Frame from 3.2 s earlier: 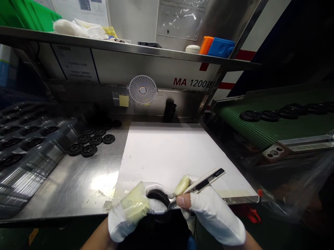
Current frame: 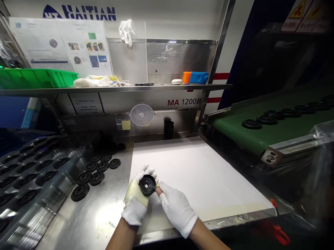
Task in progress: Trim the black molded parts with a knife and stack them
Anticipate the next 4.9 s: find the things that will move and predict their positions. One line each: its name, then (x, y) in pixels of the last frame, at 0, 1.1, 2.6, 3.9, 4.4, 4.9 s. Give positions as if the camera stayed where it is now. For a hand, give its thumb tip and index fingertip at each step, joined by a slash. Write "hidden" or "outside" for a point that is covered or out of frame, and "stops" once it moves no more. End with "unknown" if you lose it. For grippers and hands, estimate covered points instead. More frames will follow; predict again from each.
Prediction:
utility knife: (160, 189) hidden hidden (184, 178) (251, 119) (234, 125)
black molded disc: (252, 124) (252, 124) (252, 124) (252, 124) (245, 125) (225, 134)
right hand: (158, 187)/(157, 192) (158, 190)/(155, 192) (159, 192)/(157, 194) (183, 180)/(179, 174) (244, 127)/(247, 115) (234, 126)/(232, 130)

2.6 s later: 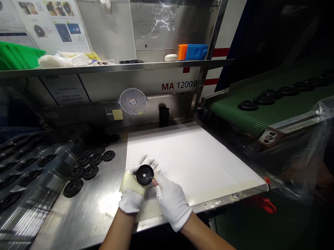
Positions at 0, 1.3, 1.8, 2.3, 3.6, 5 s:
utility knife: hidden (181, 166) (253, 98) (235, 106) hidden hidden
black molded disc: (145, 174) (144, 170) hidden hidden (78, 199) (78, 199)
black molded disc: (248, 106) (248, 106) (244, 106) (222, 118) (154, 170) (146, 171)
right hand: (156, 182)/(153, 184) (180, 168)/(176, 162) (245, 108)/(249, 95) (235, 107)/(232, 111) (165, 174)/(165, 180) (156, 181)/(154, 186)

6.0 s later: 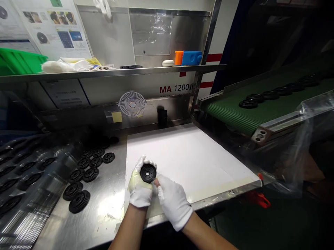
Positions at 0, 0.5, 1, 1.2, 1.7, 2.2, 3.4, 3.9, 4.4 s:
utility knife: hidden hidden hidden hidden (185, 173) (169, 180) (190, 173) hidden hidden
black molded disc: (148, 173) (149, 174) (150, 175) (150, 173) (149, 178) (151, 181) (159, 178) (157, 180) (162, 190)
left hand: (146, 160)/(144, 157) (146, 161)/(145, 157) (147, 161)/(147, 159) (142, 160)/(148, 157) (148, 168)/(152, 165) (144, 169)/(149, 170) (150, 161)/(161, 165) (151, 163)/(156, 164) (157, 167)/(165, 177)
right hand: (157, 181)/(156, 186) (160, 183)/(157, 186) (160, 185)/(158, 189) (161, 183)/(160, 192) (183, 171)/(181, 176) (168, 179)/(169, 186) (193, 172)/(186, 169) unknown

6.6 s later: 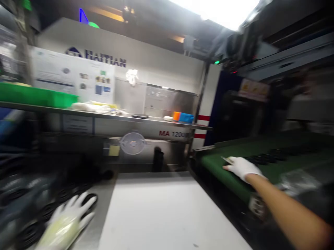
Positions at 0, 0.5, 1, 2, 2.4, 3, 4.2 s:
utility knife: (229, 161) (203, 183) (158, 222) hidden hidden hidden hidden
black molded disc: hidden hidden (137, 245) (133, 247) (132, 239) (133, 240) (137, 245)

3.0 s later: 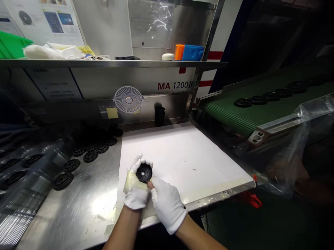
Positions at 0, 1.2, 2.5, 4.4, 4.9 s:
black molded disc: (144, 173) (147, 175) (150, 177) (157, 183) (162, 188)
left hand: (141, 161)/(139, 156) (146, 164)/(149, 158) (147, 163)/(146, 156) (153, 174)/(156, 161) (157, 171)/(163, 169)
right hand: (152, 183)/(152, 189) (157, 182)/(157, 186) (159, 185)/(158, 192) unknown

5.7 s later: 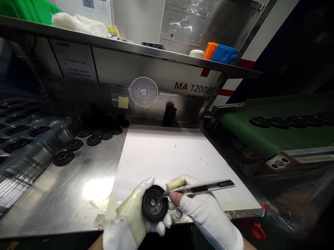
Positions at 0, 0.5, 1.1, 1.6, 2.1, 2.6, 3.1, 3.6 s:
utility knife: (199, 188) (198, 193) (197, 195) (193, 195) (193, 196) (197, 192) (199, 199) (203, 204)
black molded disc: (155, 203) (155, 205) (156, 206) (156, 211) (155, 211) (156, 201) stops
left hand: (156, 178)/(173, 206) (153, 178)/(170, 215) (152, 181)/(169, 218) (154, 184)/(173, 215) (153, 185)/(172, 216) (152, 181)/(171, 188) (164, 195)/(161, 188) (160, 200)/(159, 190)
right hand: (171, 190)/(168, 202) (169, 194)/(173, 216) (169, 196)/(173, 219) (170, 196)/(172, 219) (169, 196)/(171, 222) (174, 193)/(175, 210) (175, 190)/(177, 192) (172, 191)/(176, 194)

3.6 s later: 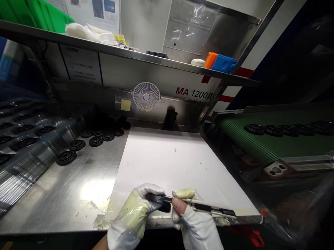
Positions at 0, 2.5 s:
utility knife: (201, 206) (208, 132)
black molded disc: (255, 129) (199, 146)
left hand: (161, 200)/(159, 191) (151, 144)/(153, 144)
right hand: (172, 193)/(175, 196) (209, 139)/(205, 142)

